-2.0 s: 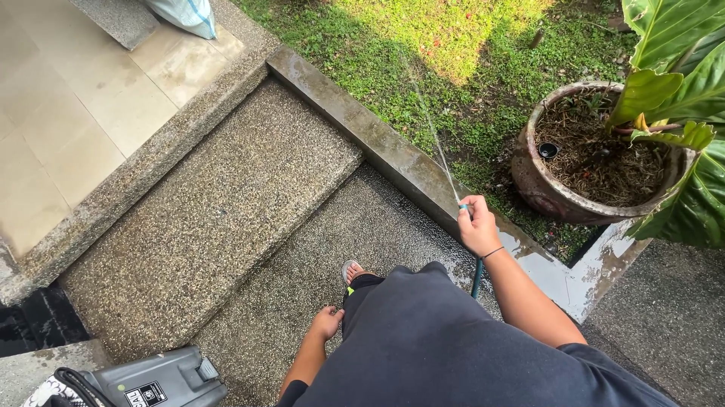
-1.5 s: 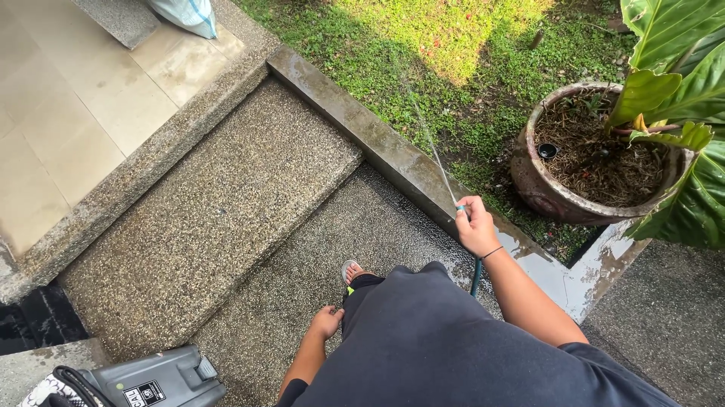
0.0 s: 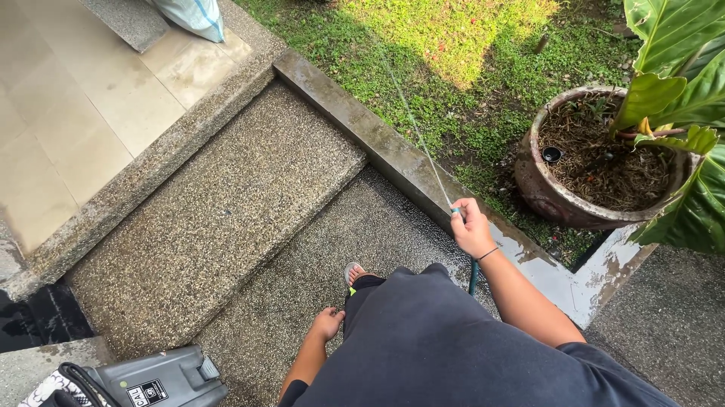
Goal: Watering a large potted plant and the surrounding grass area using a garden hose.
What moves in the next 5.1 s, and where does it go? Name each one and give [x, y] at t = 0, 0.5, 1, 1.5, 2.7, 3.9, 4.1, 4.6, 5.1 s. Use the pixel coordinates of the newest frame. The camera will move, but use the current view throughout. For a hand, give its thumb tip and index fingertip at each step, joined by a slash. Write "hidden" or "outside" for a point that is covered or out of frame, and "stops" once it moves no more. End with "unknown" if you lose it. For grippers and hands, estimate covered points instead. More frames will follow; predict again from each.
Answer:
right hand: [453, 213]/[455, 207] [450, 213]/[452, 207] [455, 211]/[457, 206] [461, 210]/[464, 205] [469, 208]/[471, 203] [466, 210]/[469, 204] [464, 210]/[467, 204] [461, 211]/[465, 205] [458, 211]/[461, 206]

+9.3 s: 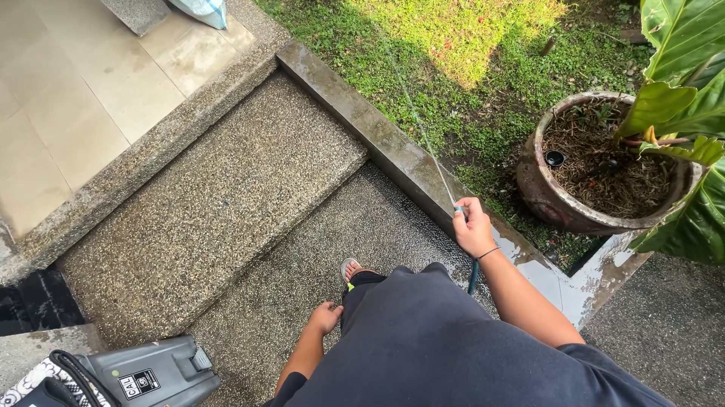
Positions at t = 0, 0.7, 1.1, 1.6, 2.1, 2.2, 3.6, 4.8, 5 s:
right hand: [456, 210]/[458, 206] [456, 210]/[458, 205] [455, 210]/[457, 206] [456, 209]/[458, 205] [460, 209]/[463, 203] [460, 209]/[464, 203] [465, 206]/[470, 199] stops

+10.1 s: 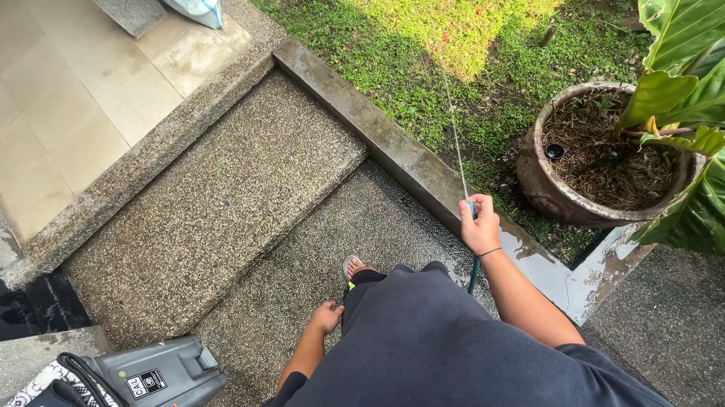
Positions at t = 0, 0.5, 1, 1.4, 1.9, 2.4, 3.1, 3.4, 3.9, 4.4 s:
right hand: [460, 202]/[470, 201] [455, 208]/[465, 204] [448, 214]/[456, 208] [462, 202]/[471, 201] [450, 209]/[459, 205] [454, 204]/[463, 201] [456, 201]/[466, 198] [448, 205]/[457, 201] [456, 200]/[466, 199] [445, 208]/[454, 205]

